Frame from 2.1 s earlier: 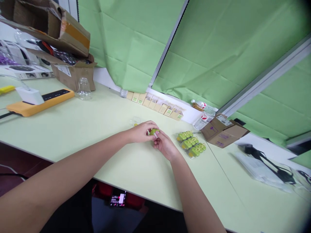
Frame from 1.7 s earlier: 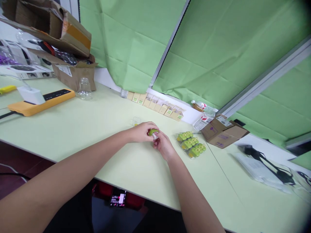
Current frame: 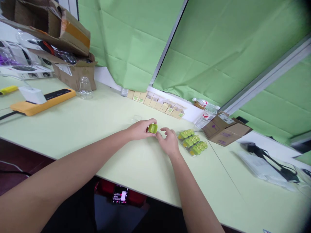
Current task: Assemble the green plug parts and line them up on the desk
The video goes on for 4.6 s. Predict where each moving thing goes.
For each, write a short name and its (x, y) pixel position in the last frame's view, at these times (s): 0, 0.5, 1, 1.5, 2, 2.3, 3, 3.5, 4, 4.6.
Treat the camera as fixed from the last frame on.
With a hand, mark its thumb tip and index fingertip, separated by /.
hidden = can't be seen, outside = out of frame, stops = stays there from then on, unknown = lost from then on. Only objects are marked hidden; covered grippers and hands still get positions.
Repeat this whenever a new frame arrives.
left hand: (155, 135)/(156, 127) (154, 136)/(160, 130) (154, 135)/(159, 129) (156, 136)/(160, 130) (158, 135)/(158, 128) (152, 130)/(152, 122) (154, 133)/(153, 125) (155, 134)/(155, 126) (154, 132)/(156, 126) (153, 134)/(158, 131)
right hand: (158, 132)/(160, 130) (156, 131)/(156, 131) (157, 131)/(156, 130) (158, 132)/(157, 132) (159, 130)/(159, 131) (168, 127)/(167, 128) (164, 129)/(166, 127) (163, 127)/(163, 127) (158, 129)/(159, 128) (157, 132)/(155, 131)

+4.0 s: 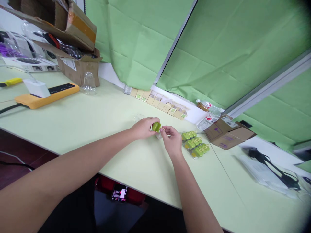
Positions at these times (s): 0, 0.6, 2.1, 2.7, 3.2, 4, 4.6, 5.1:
green plug cap: (156, 127) (158, 131) (159, 127) (161, 128) (162, 130) (161, 129) (159, 132) (159, 131)
left hand: (157, 131)/(159, 126) (155, 133)/(161, 131) (158, 131)/(161, 127) (160, 131)/(164, 126) (162, 134)/(166, 128) (162, 136)/(168, 126) (160, 138)/(164, 132) (160, 138)/(164, 132)
right hand: (162, 129)/(162, 128) (160, 132)/(158, 131) (161, 127)/(161, 128) (162, 128)/(161, 127) (162, 128)/(161, 129) (161, 129)/(161, 128) (158, 130)/(156, 130) (157, 131)/(158, 132)

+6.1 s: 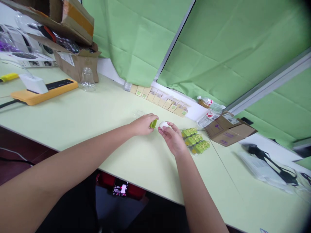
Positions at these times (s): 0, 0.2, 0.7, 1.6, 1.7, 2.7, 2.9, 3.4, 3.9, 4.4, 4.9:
white rounded insert: (164, 125) (162, 125) (159, 126) (158, 125) (158, 125) (157, 125) (156, 127) (154, 128) (154, 129) (157, 126) (159, 128)
left hand: (152, 128)/(159, 121) (155, 128)/(160, 122) (155, 130)/(160, 125) (156, 129)/(159, 125) (156, 129)/(159, 125) (156, 129)/(158, 125) (155, 131)/(156, 127) (154, 133)/(157, 128) (155, 134)/(158, 128) (161, 132)/(162, 126) (162, 135)/(165, 126)
right hand: (164, 127)/(167, 124) (163, 126)/(166, 124) (158, 128)/(161, 124) (158, 127)/(161, 123) (158, 127)/(161, 123) (157, 128)/(159, 123) (155, 129)/(157, 123) (153, 130)/(155, 125) (153, 131)/(156, 127) (164, 125)/(164, 124) (161, 127)/(158, 124)

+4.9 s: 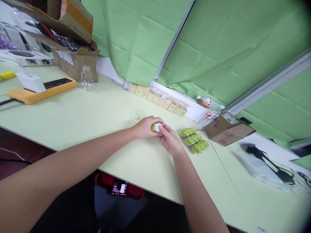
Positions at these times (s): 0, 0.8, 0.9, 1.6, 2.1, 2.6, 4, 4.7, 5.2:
green plug cap: (155, 127) (160, 125) (161, 125) (169, 124) (162, 124) (156, 128) (120, 98) (120, 101) (120, 101)
white rounded insert: (158, 127) (157, 125) (158, 126) (165, 124) (158, 125) hidden hidden hidden hidden
clear plastic cup with yellow spot: (138, 116) (138, 116) (138, 116) (138, 116) (150, 125) (153, 132) hidden (120, 105) (120, 105)
clear plastic cup with yellow spot: hidden hidden hidden hidden hidden hidden hidden (162, 134) (146, 122)
left hand: (162, 135)/(164, 126) (165, 130)/(165, 125) (165, 129)/(167, 123) (158, 110)/(158, 112) (150, 132)/(153, 122) (154, 139)/(156, 129) (125, 100)/(122, 99) (157, 134)/(158, 116) (150, 127)/(148, 119)
right hand: (161, 126)/(158, 124) (160, 127)/(156, 126) (161, 125)/(157, 125) (174, 122)/(173, 124) (168, 122)/(166, 122) (161, 126)/(158, 123) (189, 134)/(189, 133) (169, 125)/(168, 126) (172, 125)/(172, 126)

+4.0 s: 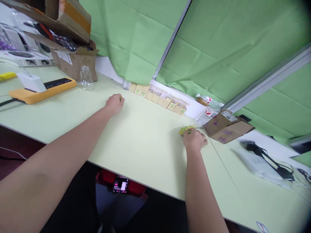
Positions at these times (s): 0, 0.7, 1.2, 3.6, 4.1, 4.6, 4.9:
green plug cap: hidden (164, 128) (169, 127) (158, 125) (161, 123) stops
white rounded insert: hidden hidden (166, 129) (156, 129) (160, 126) stops
clear plastic cup with yellow spot: hidden (161, 132) (145, 120) (138, 115) stops
left hand: (124, 99)/(122, 98) (156, 132)/(158, 114) (149, 125)/(148, 117) unknown
right hand: (188, 132)/(188, 131) (169, 123)/(168, 124) (171, 123)/(171, 124) (154, 125)/(154, 126) (160, 122)/(158, 124) (160, 123)/(160, 126) (160, 124)/(160, 127)

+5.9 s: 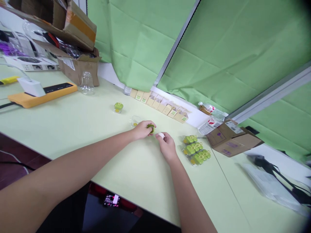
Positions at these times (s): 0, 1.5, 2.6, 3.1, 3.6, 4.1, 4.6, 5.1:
green plug cap: (151, 128) (155, 131) (159, 133) (155, 131) (155, 132) (155, 136) stops
white rounded insert: (161, 135) hidden hidden (156, 140) (156, 140) hidden hidden hidden
left hand: (152, 129)/(156, 129) (153, 131)/(159, 129) (157, 137)/(164, 130) (157, 136)/(160, 127) (156, 136)/(161, 129) (157, 140)/(164, 136) stops
right hand: (157, 135)/(157, 137) (156, 136)/(153, 132) (164, 135)/(163, 135) (166, 132)/(163, 129) (162, 131)/(163, 131) (160, 136)/(157, 135) (161, 135)/(157, 133) (162, 137)/(156, 136)

